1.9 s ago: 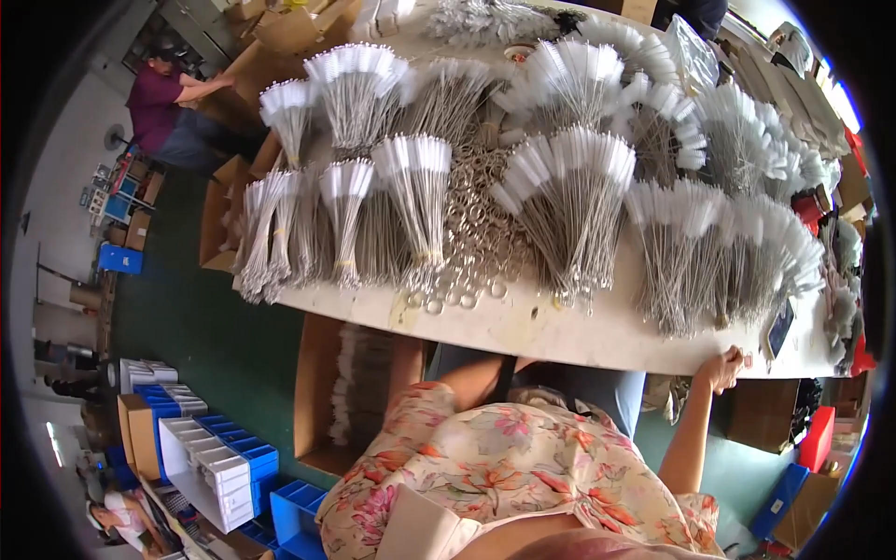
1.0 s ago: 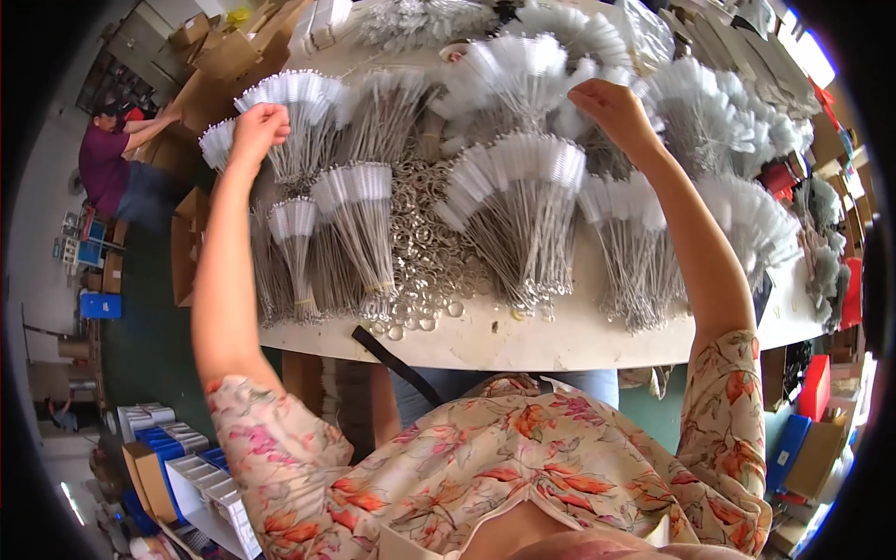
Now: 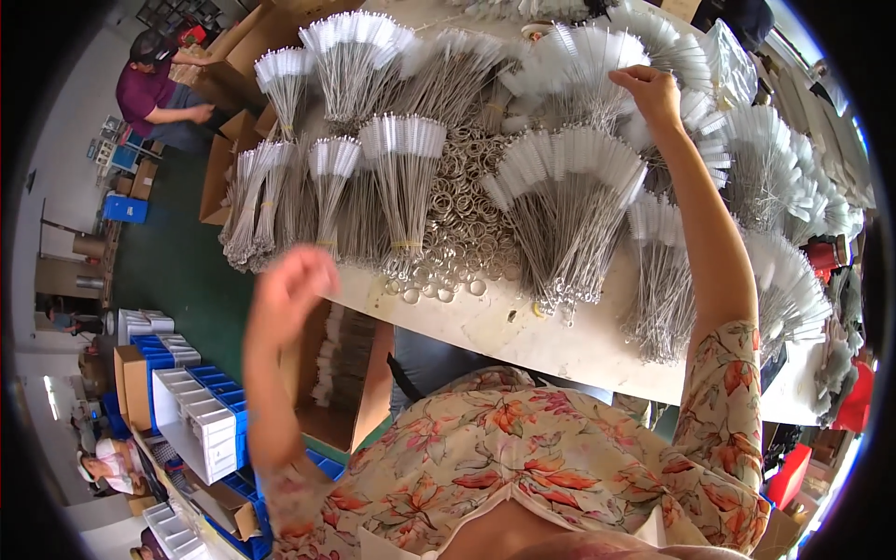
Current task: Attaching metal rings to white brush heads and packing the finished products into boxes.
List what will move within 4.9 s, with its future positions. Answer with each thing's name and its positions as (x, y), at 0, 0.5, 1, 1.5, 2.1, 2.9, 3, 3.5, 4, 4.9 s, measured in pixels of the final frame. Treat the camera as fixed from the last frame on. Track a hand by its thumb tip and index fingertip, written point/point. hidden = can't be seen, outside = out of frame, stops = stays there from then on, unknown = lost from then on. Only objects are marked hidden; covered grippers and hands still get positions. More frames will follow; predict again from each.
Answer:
small bunch of white wire brushes: hidden hidden hidden (99, 202) (137, 439) (211, 407) (208, 417) (221, 362) (242, 314) (480, 358)
left hand: (333, 272)/(338, 268) (179, 207)/(176, 210) (216, 216)/(207, 224) (122, 227)/(126, 222) (166, 446)/(161, 426) (239, 429)/(248, 408) (238, 438)/(245, 418) (247, 388)/(264, 377) (292, 340)/(304, 332) (438, 359)/(433, 346)
right hand: (613, 76)/(618, 75) outside (539, 66)/(550, 79) (466, 48)/(471, 55) (468, 38)/(472, 33) outside outside (570, 42)/(574, 38) outside (457, 301)/(449, 316)

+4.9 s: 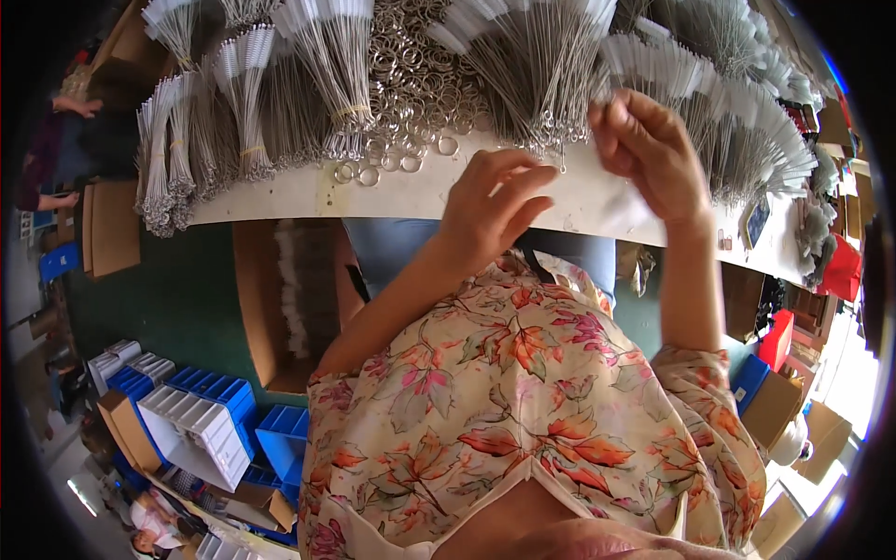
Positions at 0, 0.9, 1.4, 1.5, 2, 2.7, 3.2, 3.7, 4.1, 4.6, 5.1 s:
small bunch of white wire brushes: (616, 189) (667, 191) (530, 168) (524, 171) (544, 183) (573, 173) (552, 148) (579, 173) (553, 132) (525, 151) (515, 141)
metal split ring: hidden hidden (469, 146) (470, 149) (492, 157) (480, 158) (480, 151) (475, 165) (491, 137) (467, 134) (473, 132)
left hand: (545, 194)/(554, 170) (444, 160)/(449, 149) (466, 143)/(464, 122) (458, 139)/(461, 117) (481, 151)/(490, 132) (481, 164)/(484, 120) (472, 166)/(473, 107) (474, 171)/(480, 128) (487, 141)/(481, 96) (458, 141)/(471, 101) (462, 144)/(475, 100)
right hand: (610, 115)/(594, 131) (593, 201)/(597, 204) (493, 170)/(481, 170) (490, 177)/(481, 165) (508, 197)/(504, 187) (511, 217)/(513, 192) (520, 145)/(504, 152) (506, 204)/(506, 187) (527, 126)/(502, 142) (513, 145)/(496, 160) (497, 130)/(483, 128)

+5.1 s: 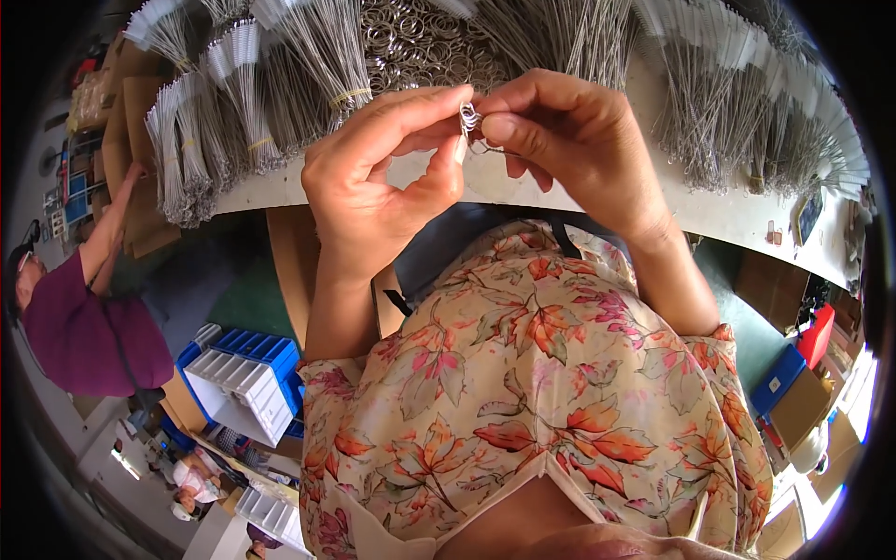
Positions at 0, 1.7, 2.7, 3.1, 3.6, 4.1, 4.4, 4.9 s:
large rubber-banded bundle of white brushes: (323, 45) (323, 45) (323, 45) (323, 45) (323, 45) (310, 25) (327, 23) (344, 13)
small bunch of white wire brushes: (504, 143) (538, 150) (585, 174) (594, 173) stops
metal split ring: (465, 123) (487, 127) (480, 187) stops
left hand: (453, 138)/(459, 88) (478, 142)/(480, 101) (208, 109)/(209, 106) (227, 101)/(220, 108) (242, 55)/(246, 54) (245, 112)/(251, 108) (272, 97)/(277, 88) (312, 55)/(302, 63)
right hand: (491, 122)/(479, 117) (515, 134)/(502, 125) (524, 188)/(512, 178) (521, 193)/(512, 188) (501, 142)/(491, 120) (322, 95)/(329, 52) (354, 75)/(364, 40) (372, 64)/(387, 41)

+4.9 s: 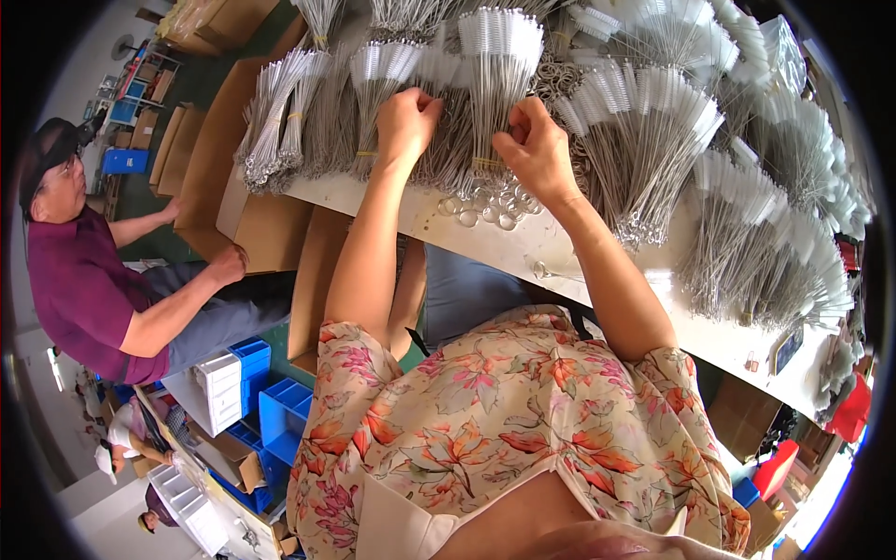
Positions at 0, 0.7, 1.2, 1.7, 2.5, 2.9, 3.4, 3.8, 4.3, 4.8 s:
large rubber-banded bundle of white brushes: (496, 84) (461, 90) (469, 83) (460, 64) (436, 16) (450, 21) (456, 11) (471, 53) (457, 92) (457, 92)
left hand: (444, 100)/(431, 102) (461, 91)/(439, 103) (500, 121)/(428, 70) (480, 96)/(431, 70) (438, 26)/(463, 21) (472, 14)/(484, 15) (502, 29)/(498, 20) (476, 94)/(451, 49) (369, 126)/(371, 110) (263, 274)/(270, 277)
right hand: (499, 137)/(515, 124) (485, 141)/(483, 136) (483, 155)/(486, 161) (469, 132)/(470, 127) (479, 104)/(488, 105) (490, 136)/(513, 145) (555, 165)/(551, 164) (492, 152)/(487, 146) (471, 129)/(465, 103) (477, 132)/(469, 111)

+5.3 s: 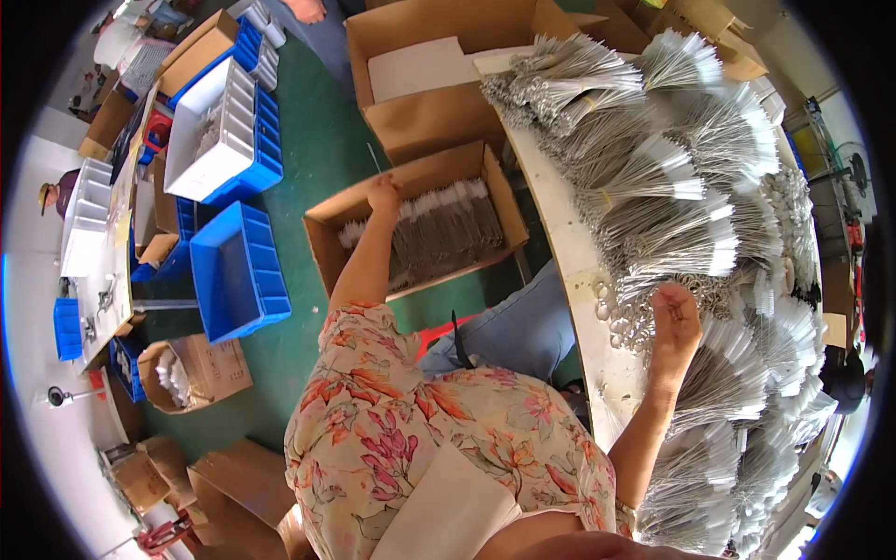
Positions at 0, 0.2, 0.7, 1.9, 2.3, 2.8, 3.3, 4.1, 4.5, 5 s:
handful of white wire brushes: hidden hidden hidden hidden (711, 437) (701, 446) (703, 417) (725, 407) (742, 431) (690, 468)
left hand: (387, 178)/(394, 180) (405, 251)/(409, 253) (605, 170)/(618, 164) (741, 238)/(742, 234) (689, 433)/(693, 437) (679, 450)/(670, 458) (681, 419)/(671, 433) (694, 426)/(689, 434) (709, 448)/(711, 445) (688, 481)/(704, 471)
right hand: (657, 300)/(661, 289) (633, 309)/(636, 299) (639, 347)/(644, 339) (753, 412)/(751, 414) (717, 483)/(713, 487) (726, 496)/(724, 495) outside outside (732, 459)/(736, 440) (723, 468)/(728, 457)

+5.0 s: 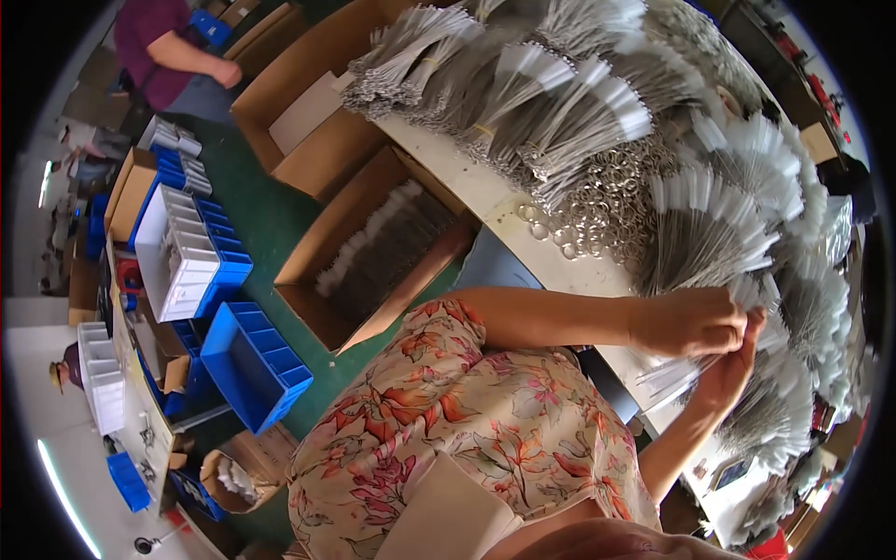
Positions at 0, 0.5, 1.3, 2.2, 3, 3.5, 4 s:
small bunch of white wire brushes: (666, 381) (666, 381) (631, 344) (664, 345) (701, 324) (676, 322) (694, 310)
metal split ring: hidden hidden hidden (639, 293) (669, 282) (665, 271) (673, 275)
handful of white wire brushes: (721, 343) (690, 337) (640, 351) (656, 356) (702, 332) (679, 347) (697, 320)
left hand: (722, 358)/(735, 339) (689, 378)/(705, 343) (597, 313)/(583, 301) (650, 295)/(680, 286) (682, 289)/(714, 274) (677, 284)/(706, 254) (681, 291)/(719, 240)
right hand: (762, 325)/(761, 310) (690, 355)/(683, 346) (648, 383)/(647, 378) (655, 331)/(639, 332) (712, 309)/(693, 301) (687, 303)/(672, 304) (704, 300)/(689, 293)

